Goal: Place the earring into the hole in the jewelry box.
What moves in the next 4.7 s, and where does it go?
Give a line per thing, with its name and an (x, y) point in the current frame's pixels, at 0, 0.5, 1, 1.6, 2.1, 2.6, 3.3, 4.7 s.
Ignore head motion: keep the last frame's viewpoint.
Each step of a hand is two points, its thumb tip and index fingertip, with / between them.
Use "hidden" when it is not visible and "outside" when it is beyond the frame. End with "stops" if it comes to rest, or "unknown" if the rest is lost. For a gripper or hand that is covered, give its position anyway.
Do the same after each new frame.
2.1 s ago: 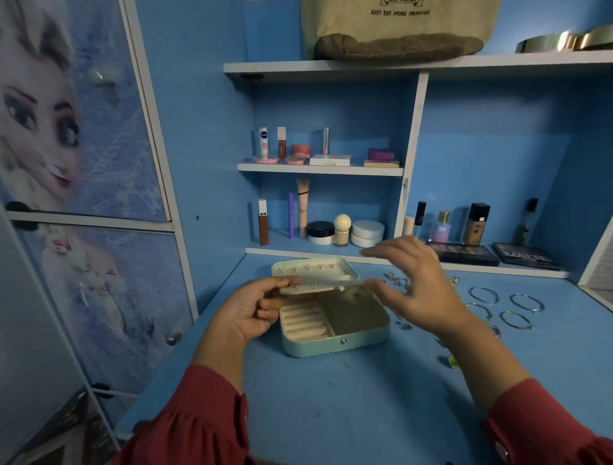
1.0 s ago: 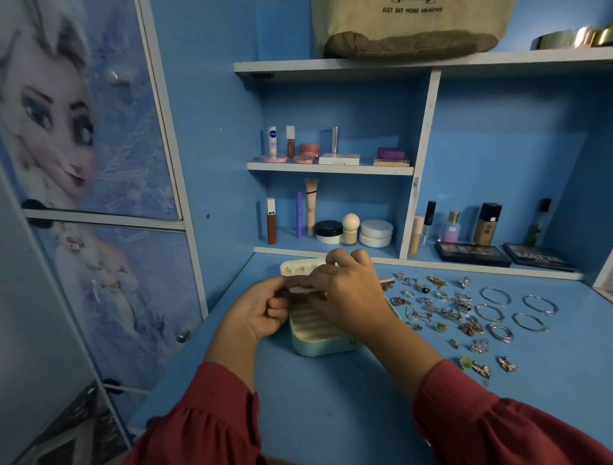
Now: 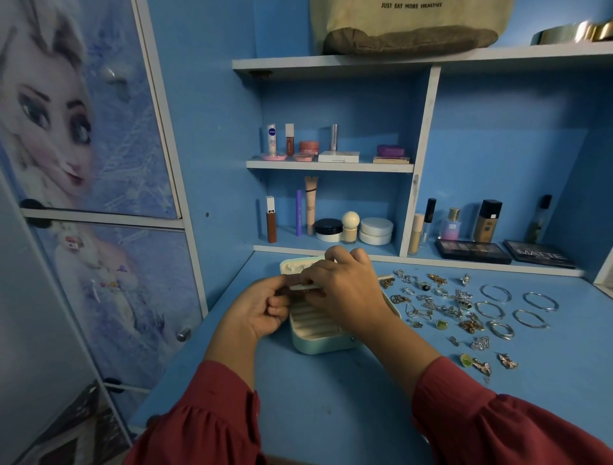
mint green jewelry box with hinged cream earring panel: (324, 320) (324, 320) (333, 314) (341, 306) (342, 306) (341, 306) (342, 306) (336, 306)
left hand: (296, 279)/(299, 282) (296, 279)/(300, 279) (299, 281)/(308, 280) (303, 285)/(310, 280) (302, 287)/(309, 280) (301, 286)/(310, 280) (303, 287)/(311, 281) (300, 292)/(310, 283)
right hand: (307, 292)/(302, 279) (307, 285)/(301, 280) (311, 296)/(306, 276) (417, 309)/(412, 309) (407, 315)/(406, 316) (409, 306)/(411, 308) (408, 313)/(411, 315) (324, 279)/(317, 284)

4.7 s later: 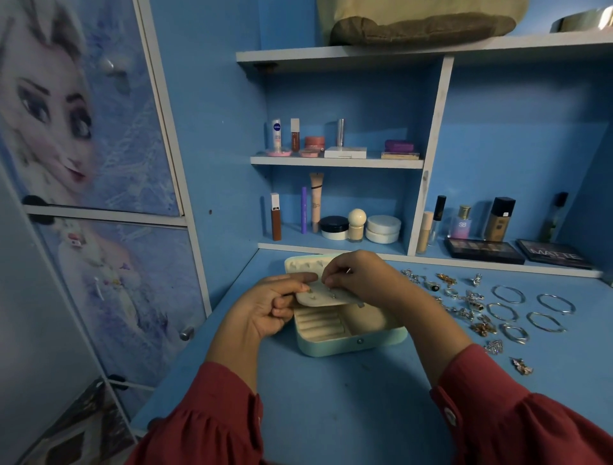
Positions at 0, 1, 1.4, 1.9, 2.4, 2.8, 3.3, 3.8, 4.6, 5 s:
right hand: (330, 278)/(323, 283) (335, 282)/(319, 283) (330, 275)/(320, 281) (325, 277)/(319, 270) (328, 278)/(323, 275) (327, 279)/(328, 283) stops

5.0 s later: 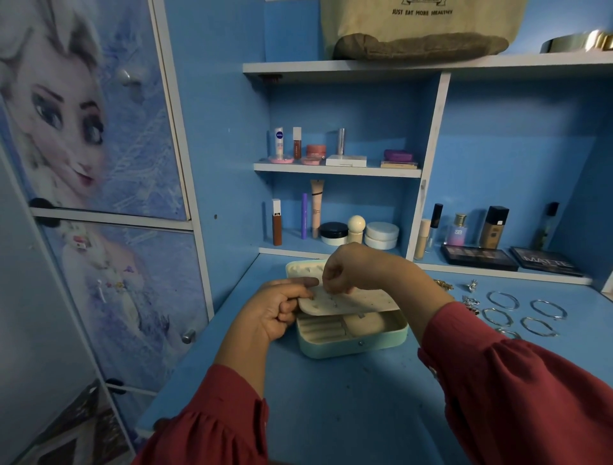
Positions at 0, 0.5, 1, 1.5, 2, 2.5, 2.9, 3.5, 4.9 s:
mint green jewelry box with hinged cream earring panel: (347, 311) (347, 308) (347, 301) stops
left hand: (308, 298)/(316, 286) (307, 277)/(319, 282) (300, 280)/(309, 274) (323, 279)/(315, 261) (324, 273)/(319, 262) (317, 281)/(306, 259) (307, 277)/(306, 269) (305, 273)/(307, 262) (324, 274)/(322, 261)
right hand: (330, 285)/(325, 286) (369, 267)/(361, 270) (382, 259)/(377, 261) (380, 252)/(380, 248) (381, 252)/(378, 249) (383, 255)/(378, 254) (382, 254)/(378, 252) (381, 254)/(378, 251) (387, 261)/(380, 254)

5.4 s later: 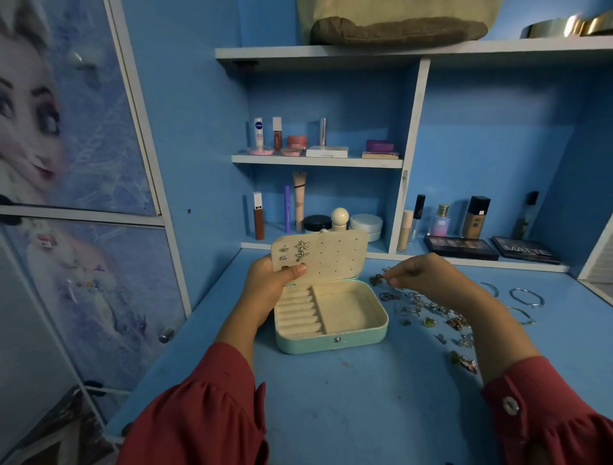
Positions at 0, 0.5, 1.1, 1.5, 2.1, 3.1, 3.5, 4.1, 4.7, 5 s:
small dark stud earring: (441, 338) (441, 338) (441, 338) (443, 344) (425, 335) (303, 265) (307, 269) (302, 277) stops
left hand: (303, 267)/(302, 255) (295, 267)/(286, 252) (292, 267)/(286, 254) (291, 269)/(286, 253) (291, 270)/(286, 255) (291, 268)/(289, 252) (291, 268)/(289, 253) (291, 269)/(288, 253) (288, 267)/(290, 253) (281, 264)/(289, 262)
right hand: (390, 282)/(382, 278) (433, 332)/(439, 325) (435, 319)/(429, 312) (441, 347)/(439, 335) (427, 336)/(422, 330) (308, 267)/(301, 264) (312, 269)/(307, 265) (303, 273)/(316, 261) (307, 270)/(319, 261) (312, 263)/(320, 257)

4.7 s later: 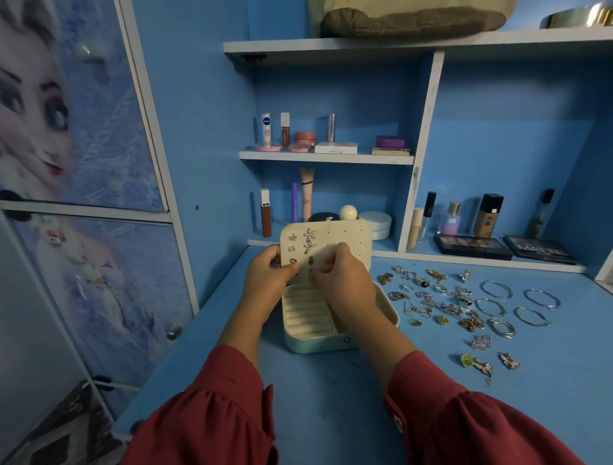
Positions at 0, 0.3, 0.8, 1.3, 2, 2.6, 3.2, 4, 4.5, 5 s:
mint green jewelry box with hinged cream earring panel: (325, 291) (325, 292) (325, 292) (324, 293) (334, 289) (337, 302) stops
left hand: (297, 265)/(298, 251) (289, 262)/(297, 260) (286, 269)/(299, 267) (288, 268)/(301, 264) (282, 264)/(303, 260) (289, 266)/(300, 262) (290, 288)/(300, 267) stops
right hand: (316, 268)/(327, 259) (321, 261)/(329, 255) (330, 260)/(333, 258) (330, 261)/(332, 254) (365, 263)/(375, 258) (407, 313)/(406, 311) (411, 315)/(413, 319) (346, 265)/(347, 248) (312, 271)/(311, 252) (310, 274)/(310, 255)

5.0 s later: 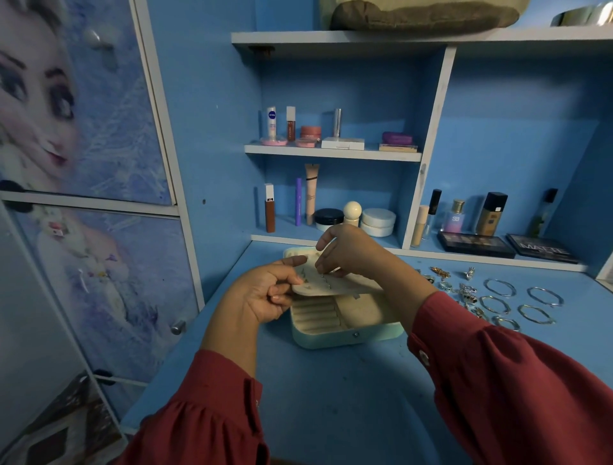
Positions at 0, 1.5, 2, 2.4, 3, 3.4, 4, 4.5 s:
mint green jewelry box with hinged cream earring panel: (341, 299) (342, 300) (342, 300) (342, 300) (342, 299) (342, 300) (344, 297) (340, 285)
left hand: (299, 285)/(309, 264) (297, 286)/(308, 263) (297, 287)/(309, 262) (297, 287)/(308, 262) (297, 286)/(309, 264) (297, 287)/(312, 271) (301, 269)/(311, 267) (269, 228)/(308, 253)
right hand: (316, 270)/(317, 251) (323, 265)/(322, 268) (319, 269)/(320, 272) (317, 269)/(322, 273) (318, 270)/(318, 274) (319, 271)/(319, 275) (378, 248)/(363, 250) (380, 288)/(376, 287)

